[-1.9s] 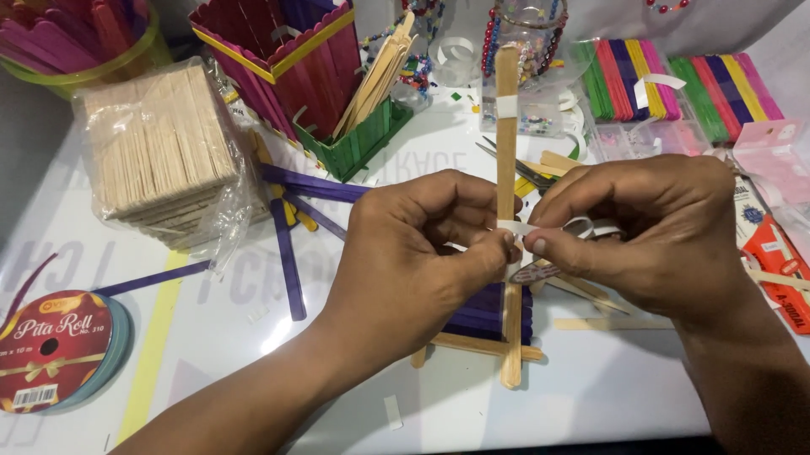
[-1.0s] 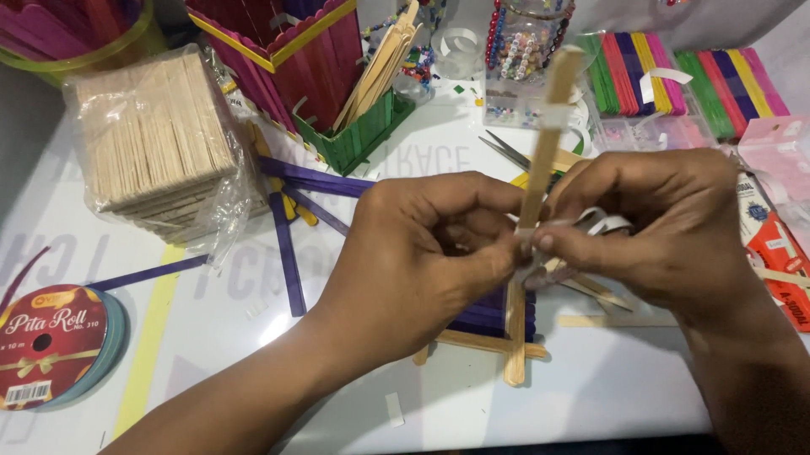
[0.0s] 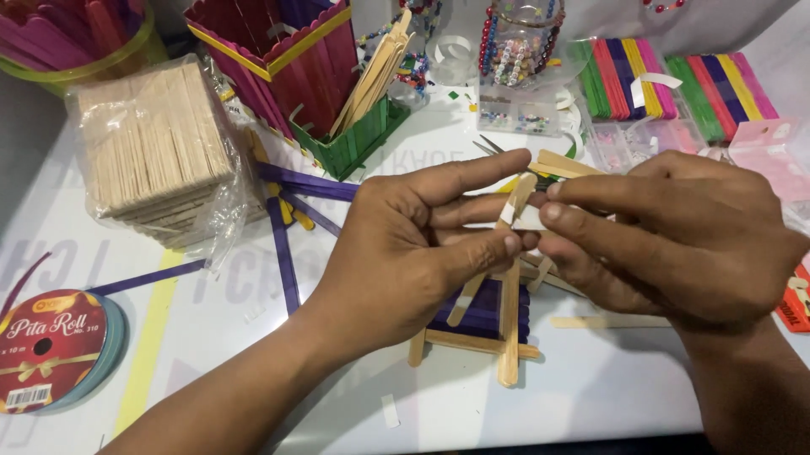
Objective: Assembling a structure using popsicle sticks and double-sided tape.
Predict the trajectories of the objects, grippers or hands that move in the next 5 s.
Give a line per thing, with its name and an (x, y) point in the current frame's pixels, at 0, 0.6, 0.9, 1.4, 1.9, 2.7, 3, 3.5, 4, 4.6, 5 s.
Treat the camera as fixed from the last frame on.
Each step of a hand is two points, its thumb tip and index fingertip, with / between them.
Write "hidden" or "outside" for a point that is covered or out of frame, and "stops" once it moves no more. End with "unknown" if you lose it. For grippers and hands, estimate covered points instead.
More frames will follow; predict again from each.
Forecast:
plain wooden popsicle stick with tape pieces: (496, 243) (484, 231) (451, 136) (453, 148) (465, 168) (451, 158) (463, 166) (480, 177) (499, 177) (477, 179) (471, 161)
roll of double-sided tape: (576, 212) (570, 225) (479, 196) (462, 182) (461, 196) (459, 216) (471, 201) (480, 214) (481, 222) (479, 212) (477, 207)
left hand: (519, 243)/(527, 157) (506, 216)/(514, 148) (478, 155)/(460, 83) (445, 172)/(420, 78) (445, 189)/(442, 89) (452, 176)/(439, 95) (468, 186)/(477, 130) (477, 175)/(492, 133) (493, 186)/(492, 131) (467, 171)/(477, 108) (468, 169)/(471, 131)
right hand: (545, 241)/(549, 213) (557, 248)/(549, 178) (534, 205)/(505, 117) (463, 153)/(476, 138) (477, 167)/(474, 168) (498, 193)/(495, 211) (528, 138)/(543, 123) (493, 178)/(491, 164) (497, 192)/(491, 170) (515, 196)/(494, 165) (491, 191)/(497, 144)

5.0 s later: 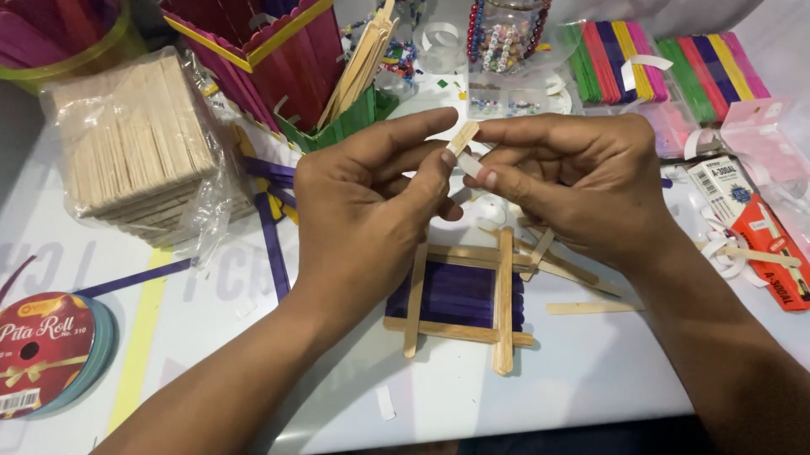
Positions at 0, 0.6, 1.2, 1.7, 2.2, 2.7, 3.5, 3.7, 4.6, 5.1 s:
plain wooden popsicle stick with tape pieces: (456, 147) (413, 120) (405, 163) (407, 162) (416, 132) (393, 157) (420, 155) (418, 155) (408, 161) (392, 155)
roll of double-sided tape: (463, 193) (436, 178) (448, 160) (452, 172) (447, 183) (435, 163) (408, 166) (414, 170) (401, 153) (399, 148)
black-handled scissors: (503, 151) (530, 168) (536, 180) (568, 112) (622, 47) (506, 170) (471, 212) (462, 207) (473, 208) (502, 203)
left hand: (452, 154)/(455, 116) (405, 129)/(413, 92) (413, 131)/(422, 97) (422, 137)/(431, 118) (420, 130)/(427, 154) (389, 114)/(388, 103) (395, 109)/(393, 91) (390, 111)/(378, 78) (382, 116)/(369, 76) (369, 113)/(350, 78)
right hand: (478, 177)/(482, 128) (562, 213)/(576, 205) (584, 213)/(566, 175) (598, 166)/(597, 111) (600, 97)/(627, 67) (510, 222)/(476, 218) (489, 296)/(469, 272) (479, 290)/(454, 248) (508, 301)/(465, 273) (563, 282)/(491, 283)

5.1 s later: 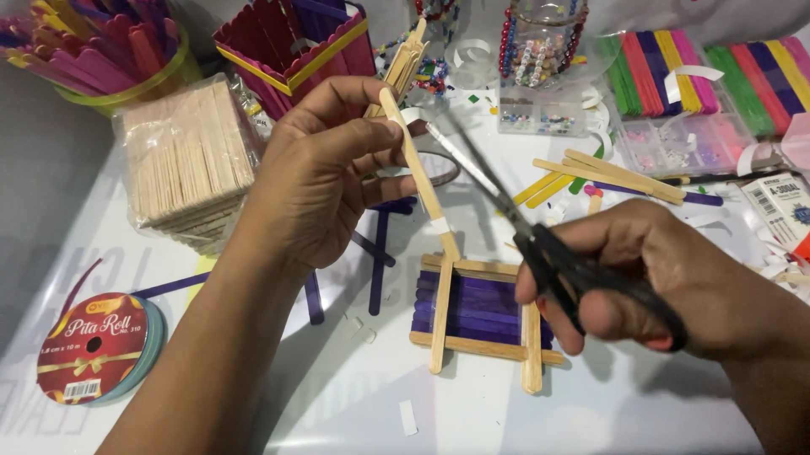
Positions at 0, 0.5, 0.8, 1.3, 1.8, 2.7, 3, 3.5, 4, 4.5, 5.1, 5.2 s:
plain wooden popsicle stick with tape pieces: (420, 174) (434, 188) (431, 185) (435, 189) (439, 195) (432, 190) (404, 179) (428, 154) (425, 185) (449, 210) (491, 221) (491, 224)
roll of double-sided tape: (428, 168) (435, 162) (419, 148) (430, 150) (461, 194) (429, 165) stops
black-handled scissors: (525, 230) (477, 238) (477, 234) (481, 233) (481, 235) (544, 187) (594, 181) (607, 201) (591, 189) (582, 200) (531, 179) (531, 179)
left hand: (399, 134)/(382, 102) (415, 145)/(394, 123) (411, 144)/(384, 122) (418, 152)/(390, 130) (424, 159)/(398, 137) (421, 158)/(398, 126) (415, 141)/(420, 116) (429, 155)/(450, 121) (429, 153)/(452, 119) (457, 175)/(464, 127) (494, 201)/(485, 174) (501, 205)/(492, 180)
right hand: (589, 311)/(518, 305) (484, 332)/(472, 281) (487, 333)/(471, 276) (488, 328)/(478, 279) (482, 327)/(483, 299) (528, 259)/(521, 243) (601, 266)/(621, 212) (628, 263)/(648, 217) (622, 253)/(664, 204) (631, 253)/(627, 249) (502, 242)/(499, 230) (501, 236)/(500, 235)

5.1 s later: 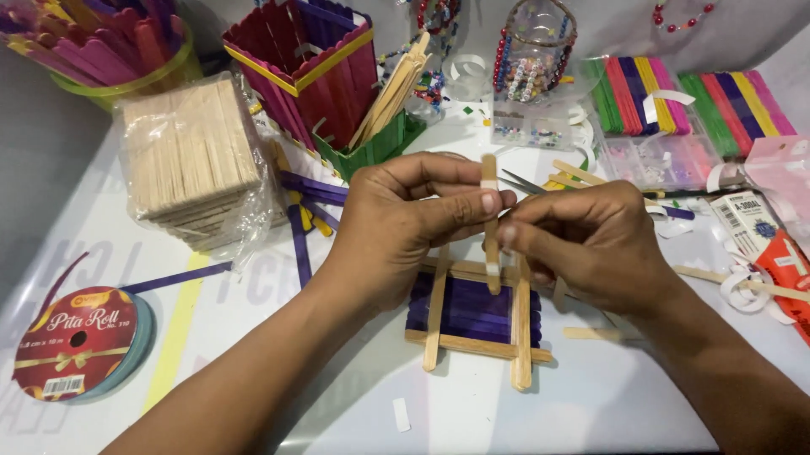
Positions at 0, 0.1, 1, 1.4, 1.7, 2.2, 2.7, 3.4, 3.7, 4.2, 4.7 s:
plain wooden popsicle stick with tape pieces: (491, 224) (491, 226) (503, 239) (508, 236) (509, 242) (508, 251) (515, 245) (526, 233) (523, 230) (522, 244) (532, 242)
left hand: (496, 203)/(487, 179) (503, 207)/(494, 184) (502, 203)/(506, 187) (509, 214)/(512, 193) (504, 205)/(516, 186) (515, 225)/(514, 221) (535, 248)/(529, 235) (531, 240)/(535, 239) (519, 232)/(529, 240) (528, 238)/(540, 244) (531, 242)/(536, 268)
right hand: (499, 245)/(496, 233) (498, 239)/(497, 238) (506, 243)/(519, 250) (506, 245)/(519, 250) (512, 250)/(524, 253) (519, 254)/(507, 246) (541, 215)/(537, 216) (548, 225)/(535, 222) (545, 226)/(531, 221) (549, 236)/(544, 222) (528, 284)/(541, 236)

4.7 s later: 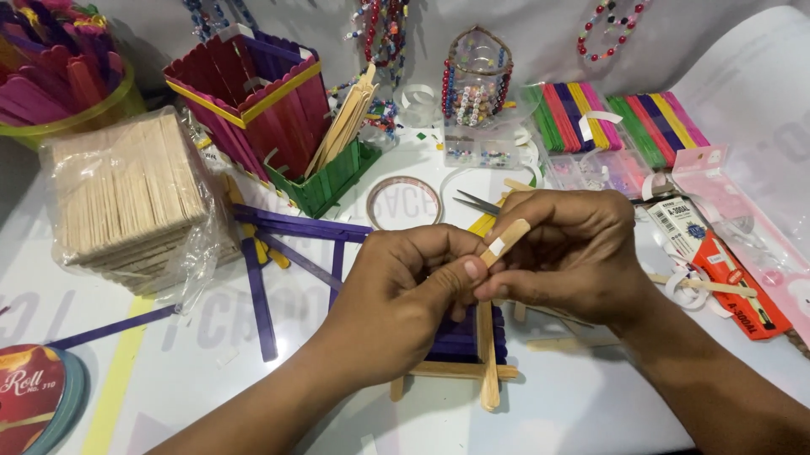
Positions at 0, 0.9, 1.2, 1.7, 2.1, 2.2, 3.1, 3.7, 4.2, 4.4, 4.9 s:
plain wooden popsicle stick with tape pieces: (485, 259) (483, 258) (484, 259) (484, 248) (479, 250) (478, 253) (487, 278) (492, 255) (495, 256) (489, 256) (482, 248)
left hand: (484, 259)/(491, 284) (482, 258)/(492, 268) (484, 256)/(492, 274) (473, 249)/(506, 253) (473, 242)/(498, 260) (470, 247)/(501, 259) (497, 290)/(475, 311) (487, 257)/(494, 265) (483, 257)/(501, 269) (478, 252)/(494, 271) (476, 248)/(486, 252)
right hand: (485, 301)/(492, 252) (510, 257)/(507, 245) (512, 256)/(506, 239) (502, 235)/(509, 234) (510, 232)/(499, 233) (502, 232)/(499, 232) (478, 257)/(527, 275) (502, 247)/(497, 218) (569, 198)/(497, 205) (512, 227)/(496, 224) (505, 247)/(493, 239)

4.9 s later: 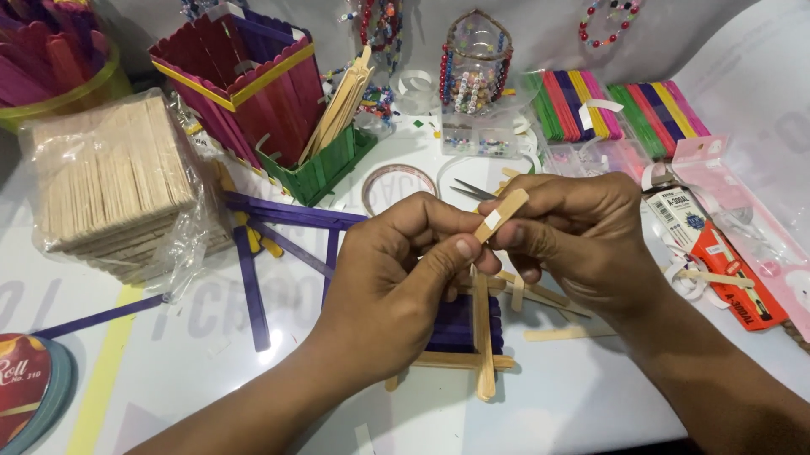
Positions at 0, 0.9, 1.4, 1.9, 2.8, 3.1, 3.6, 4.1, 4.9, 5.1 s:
plain wooden popsicle stick with tape pieces: (480, 236) (486, 242) (482, 246) (477, 253) (511, 278) (490, 246) (485, 245) (475, 230) (481, 234) (485, 239)
left hand: (474, 236)/(484, 241) (477, 240)/(497, 250) (476, 239)/(493, 255) (476, 240)/(495, 254) (503, 275)/(517, 292) (481, 242)/(496, 257) (477, 241)/(495, 252) (466, 231)/(485, 231) (473, 236)/(487, 240) (476, 242)/(492, 248)
right hand: (504, 235)/(492, 227) (503, 233)/(506, 223) (506, 223)/(503, 227) (505, 225)/(502, 228) (517, 262)/(536, 262) (524, 222)/(512, 218) (505, 227)/(501, 222) (501, 226)/(509, 211) (501, 230)/(505, 221) (503, 231)/(508, 222)

